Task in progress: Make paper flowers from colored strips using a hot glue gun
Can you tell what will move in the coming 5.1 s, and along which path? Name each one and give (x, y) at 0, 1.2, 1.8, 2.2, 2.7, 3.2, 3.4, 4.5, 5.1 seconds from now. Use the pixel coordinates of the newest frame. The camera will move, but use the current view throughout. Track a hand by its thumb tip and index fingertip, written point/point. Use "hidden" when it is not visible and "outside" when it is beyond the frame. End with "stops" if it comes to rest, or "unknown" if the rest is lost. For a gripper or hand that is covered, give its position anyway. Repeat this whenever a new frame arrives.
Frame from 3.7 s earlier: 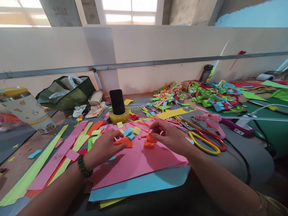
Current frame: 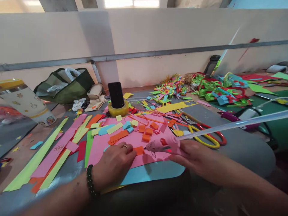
pink hot glue gun: (166, 143) (223, 106) (216, 116) stops
orange paper strip: (137, 151) (136, 146) (135, 141) (134, 138) (134, 142) (135, 140) (138, 141) (140, 149) (147, 136)
left hand: (130, 156)/(134, 158) (129, 148)/(134, 149) (128, 145)/(130, 150) (130, 152)/(137, 139) (133, 138)/(132, 142) (133, 138)/(133, 141) (137, 142)/(137, 147) (138, 149)/(138, 150) (119, 134)/(119, 130)
right hand: (168, 155)/(177, 157) (212, 111)/(220, 120) (194, 130)/(196, 138) (135, 143)/(131, 147) (142, 140)/(141, 146) (139, 146)/(136, 149) (140, 140)/(143, 143) (139, 148)/(143, 141) (150, 128)/(149, 125)

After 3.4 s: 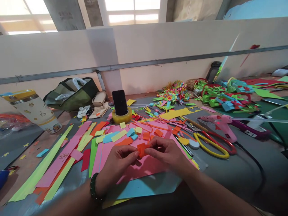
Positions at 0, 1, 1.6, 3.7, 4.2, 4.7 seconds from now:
orange paper strip: (142, 150) (144, 159) (151, 144) stops
left hand: (141, 152)/(142, 157) (142, 159)/(142, 160) (123, 142)/(122, 138) (150, 131)/(150, 121) (152, 121)/(151, 116) (128, 143)/(121, 144)
right hand: (145, 149)/(148, 153) (144, 158)/(148, 151) (154, 136)/(153, 133) (272, 136)/(266, 135) (247, 138)/(246, 138) (243, 137)/(244, 138)

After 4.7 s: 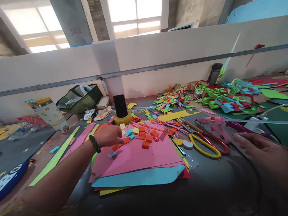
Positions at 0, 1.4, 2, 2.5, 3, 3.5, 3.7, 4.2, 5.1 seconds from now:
pink hot glue gun: (216, 125) (216, 123) (160, 148) (152, 146) (184, 134) (214, 122) (211, 123) (208, 123) (201, 123)
orange paper strip: (121, 143) (133, 154) (133, 153) (132, 153) (132, 152) (129, 142) (129, 142) (129, 140) (134, 145)
left hand: (125, 141)/(118, 142) (130, 157)/(131, 157) (131, 156)/(133, 159) (130, 156)/(132, 160) (130, 149)/(133, 147) (129, 142)/(127, 143) (129, 142)/(126, 143) (130, 141)/(126, 141) (134, 146)/(134, 152)
right hand: (233, 137)/(235, 138) (208, 125)/(215, 131) (156, 157)/(161, 164) (150, 155)/(161, 164) unknown

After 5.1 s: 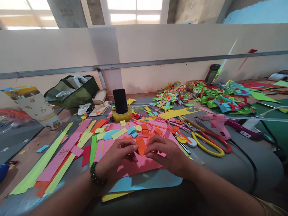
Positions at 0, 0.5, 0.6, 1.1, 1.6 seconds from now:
orange paper strip: (141, 145) (146, 152) (146, 152) (147, 156) (147, 153)
left hand: (141, 146)/(141, 152) (143, 155)/(145, 161) (143, 156)/(144, 162) (142, 160)/(141, 168) (147, 156)/(143, 154)
right hand: (147, 153)/(145, 155) (145, 148)/(151, 150) stops

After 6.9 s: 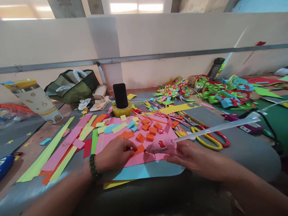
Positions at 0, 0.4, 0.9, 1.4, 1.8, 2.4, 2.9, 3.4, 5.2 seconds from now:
pink hot glue gun: (164, 145) (222, 120) (220, 117) (223, 117) stops
orange paper strip: (138, 150) (134, 142) (136, 138) (140, 133) (148, 145) (148, 141) (150, 141) (149, 145) (145, 133)
left hand: (134, 151)/(139, 152) (132, 142)/(131, 147) (139, 137)/(137, 144) (141, 131)/(140, 137) (149, 144)/(148, 150) (149, 142)/(150, 149) (149, 146)/(150, 153) (149, 148)/(149, 158) (140, 118)/(137, 119)
right hand: (166, 156)/(178, 161) (204, 125)/(202, 125) (213, 121)/(221, 127) (225, 127)/(233, 134) (158, 147)/(155, 148) (153, 147)/(152, 148) (151, 141)/(156, 147) (151, 143)/(155, 141) (236, 140)/(223, 146)

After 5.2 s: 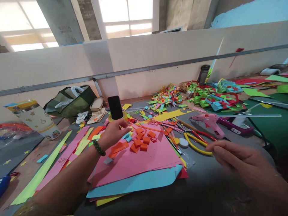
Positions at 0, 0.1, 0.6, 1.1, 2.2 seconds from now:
orange paper strip: (119, 147) (119, 147) (119, 147) (119, 147) (111, 137)
left hand: (131, 128)/(128, 129) (123, 126)/(117, 129) (112, 130)/(109, 134) (116, 137)/(114, 139) (115, 138)/(112, 135)
right hand: (213, 143)/(208, 150) (220, 143)/(214, 146) (194, 133)/(194, 137) (190, 134)/(190, 137) (154, 119)/(155, 121)

